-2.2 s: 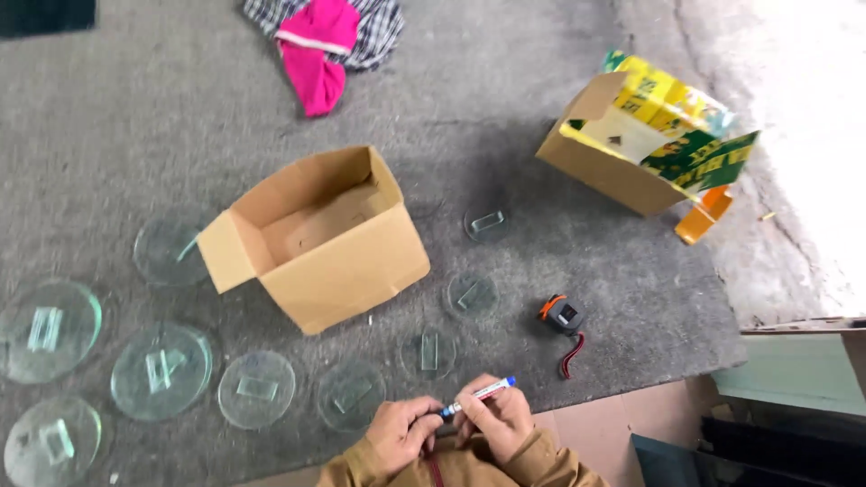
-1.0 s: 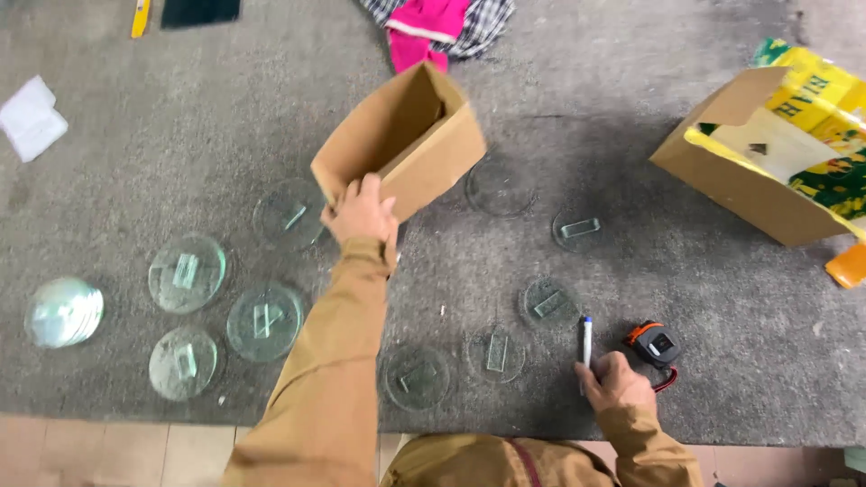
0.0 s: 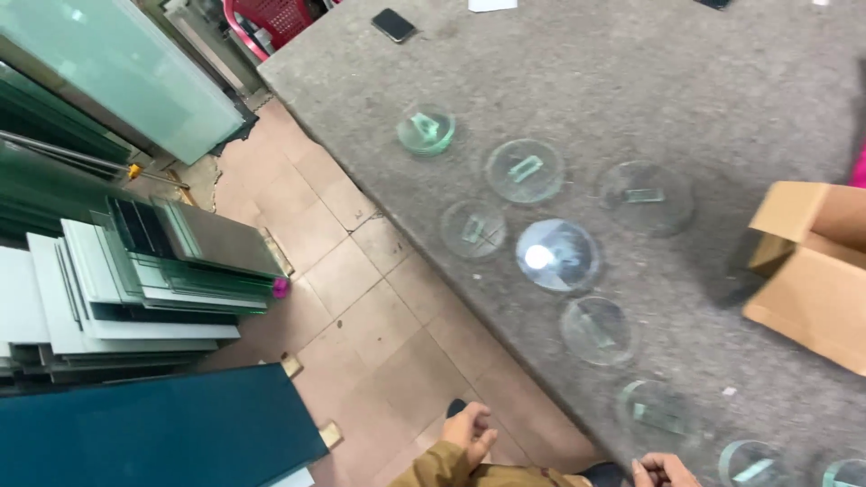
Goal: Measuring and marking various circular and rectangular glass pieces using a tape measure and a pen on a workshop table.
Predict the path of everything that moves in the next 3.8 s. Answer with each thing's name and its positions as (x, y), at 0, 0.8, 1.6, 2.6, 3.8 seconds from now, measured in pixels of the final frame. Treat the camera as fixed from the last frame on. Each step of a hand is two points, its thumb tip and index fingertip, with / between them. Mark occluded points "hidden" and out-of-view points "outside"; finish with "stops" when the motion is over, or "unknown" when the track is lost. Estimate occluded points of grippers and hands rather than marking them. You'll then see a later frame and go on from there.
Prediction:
left hand: (496, 431)/(490, 412) (363, 303)/(349, 276) (374, 97)/(363, 78) (394, 81)/(384, 65) (397, 74)/(387, 62)
right hand: (621, 456)/(624, 461) (429, 286)/(433, 292) (413, 119)/(419, 122) (414, 119)/(423, 112) (415, 176)/(432, 173)

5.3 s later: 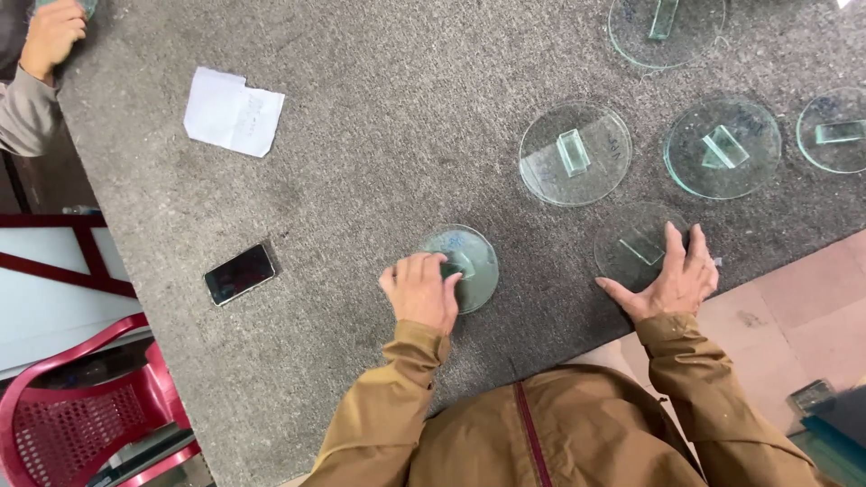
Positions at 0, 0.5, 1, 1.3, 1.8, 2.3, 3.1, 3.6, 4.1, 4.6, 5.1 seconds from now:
small round glass lid with handle: (455, 268) (346, 314) stops
round glass lid with handle: hidden (458, 268) (459, 269) (454, 269) (414, 274) (447, 285) (453, 304) (442, 303) (454, 304) (479, 314) (482, 328)
round glass lid with handle: (641, 246) (641, 246) (641, 246) (641, 246) (603, 258) (591, 285) (597, 282) (575, 278) (622, 284) (494, 338) (489, 336)
left hand: (457, 274)/(442, 264) (357, 313)/(332, 314) (466, 283)/(451, 261) (456, 274)/(446, 263) (412, 295)/(424, 280) (449, 307)/(443, 276) (439, 315)/(459, 301) (428, 321)/(444, 279) (434, 318)/(453, 277) (457, 326)/(483, 292) (441, 339)/(471, 296)
right hand: (600, 280)/(670, 225) (601, 276)/(665, 224) (597, 299)/(642, 256) (607, 301)/(647, 255) (565, 298)/(590, 271) (572, 263)/(602, 258) (601, 297)/(597, 270) (581, 285)/(593, 263) (633, 283)/(583, 294) (498, 366)/(498, 326) (476, 363)/(477, 332)

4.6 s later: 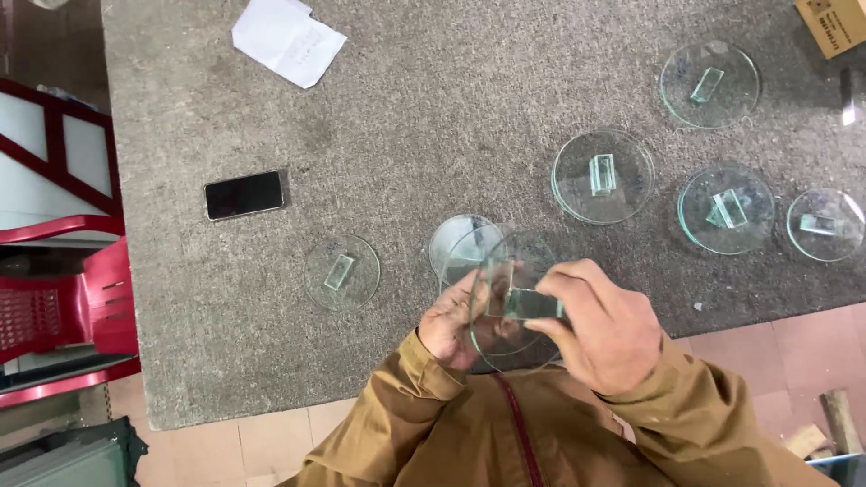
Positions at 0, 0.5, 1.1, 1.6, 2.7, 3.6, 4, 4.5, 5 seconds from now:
round glass lid with handle: (495, 287) (497, 300) (500, 305) (502, 302) (524, 330) (601, 320) (627, 323) (584, 353) (562, 305)
round glass lid with handle: (521, 302) (509, 303) (507, 309) (512, 308) (531, 327) (714, 272) (792, 87) (589, 44) (607, 28)
left hand: (484, 286)/(512, 263) (471, 291)/(501, 263) (469, 297)/(483, 271) (455, 283)/(488, 271) (524, 386)/(495, 277) (597, 289)/(608, 278) (577, 300)/(621, 281) (547, 372)/(563, 322) (603, 319)/(552, 283)
right hand: (534, 318)/(540, 284) (505, 317)/(512, 288) (579, 295)/(567, 277) (573, 297)/(568, 281) (570, 308)/(562, 293) (696, 284)/(708, 264) (776, 100)/(780, 97) (587, 43)/(601, 29) (683, 189)/(678, 185)

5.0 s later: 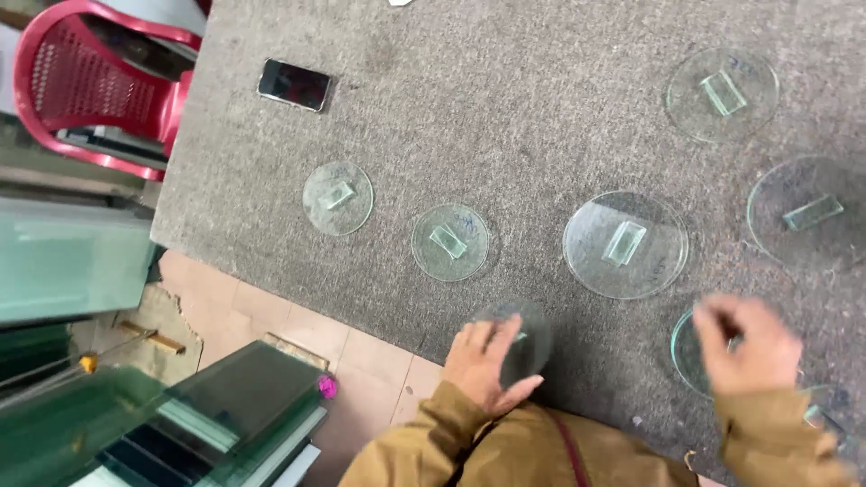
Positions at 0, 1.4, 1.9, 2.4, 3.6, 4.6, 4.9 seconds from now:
small round glass lid with handle: (449, 242) (449, 225) (432, 267) (493, 290) (551, 326) (579, 351) (584, 350)
round glass lid with handle: hidden hidden (754, 387) (601, 338) (559, 325) (859, 476) outside
left hand: (532, 381)/(513, 319) (455, 237)/(434, 211) (401, 265)/(453, 244) (474, 276)/(529, 261) (545, 328)/(569, 297) (565, 345)/(599, 326) (566, 339)/(606, 323)

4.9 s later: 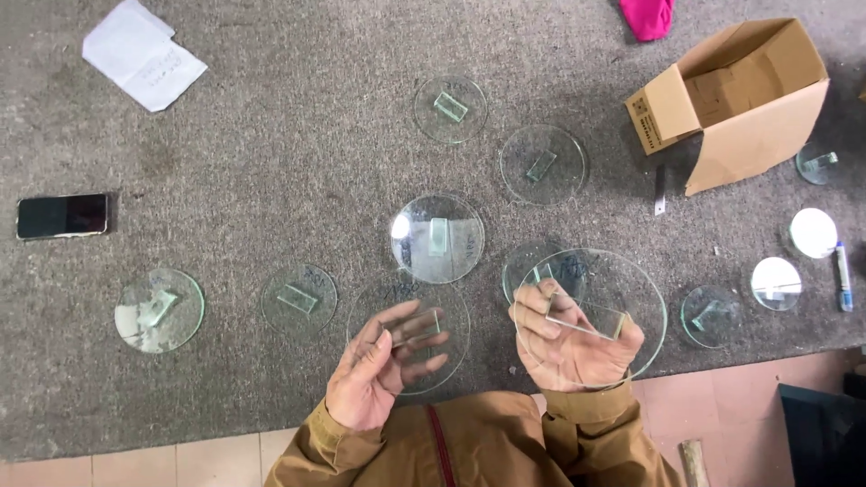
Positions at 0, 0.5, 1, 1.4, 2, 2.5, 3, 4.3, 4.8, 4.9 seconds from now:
small round glass lid with handle: (409, 335) (419, 336) (267, 382) (231, 376) (229, 364) stops
small round glass lid with handle: (299, 299) (299, 299) (299, 299) (299, 299) (302, 298) (239, 298) (201, 318) (249, 252) stops
round glass lid with handle: (589, 318) (549, 298) (513, 314) (445, 324) (441, 357) (437, 360) (402, 341) (332, 278) stops
left hand: (388, 333)/(416, 305) (413, 345)/(419, 322) (249, 377)/(257, 365) (216, 376)/(200, 386) (319, 303)/(285, 290) (217, 290)/(251, 277) (177, 318)/(227, 308) (226, 251)/(219, 261) unknown
right hand: (631, 322)/(550, 292) (552, 316)/(563, 274) (509, 325)/(520, 288) (452, 328)/(423, 316) (453, 334)/(409, 350) (457, 388)/(408, 348) (426, 338)/(372, 335) (338, 285)/(349, 280) (554, 348)/(577, 328) (657, 353)/(693, 344)

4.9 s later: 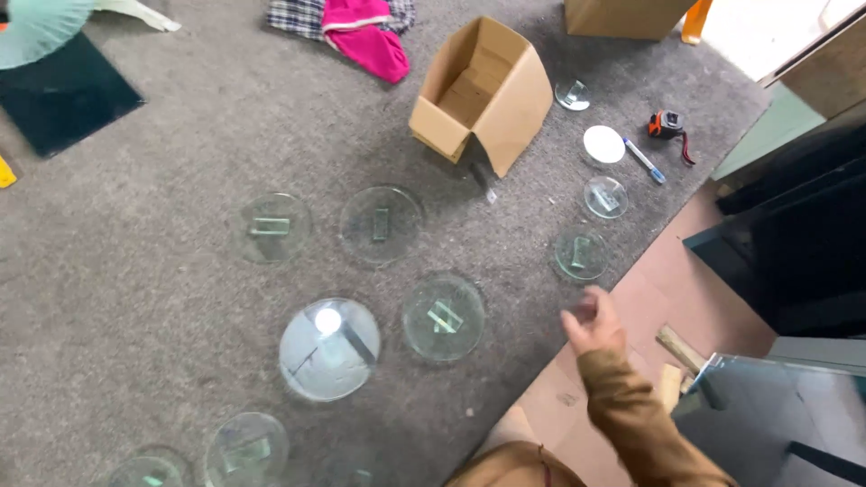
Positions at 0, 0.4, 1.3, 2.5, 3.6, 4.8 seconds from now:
small round glass lid with handle: outside outside outside outside outside (90, 474)
small round glass lid with handle: (579, 254) (579, 252) (519, 295) outside outside outside
small round glass lid with handle: (605, 198) (605, 198) (605, 198) hidden (249, 475) (205, 443)
right hand: (555, 314)/(574, 287) (561, 281)/(584, 227) (546, 312)/(540, 246) (514, 281)/(521, 248) (258, 446)/(234, 483) (198, 413)/(184, 431)

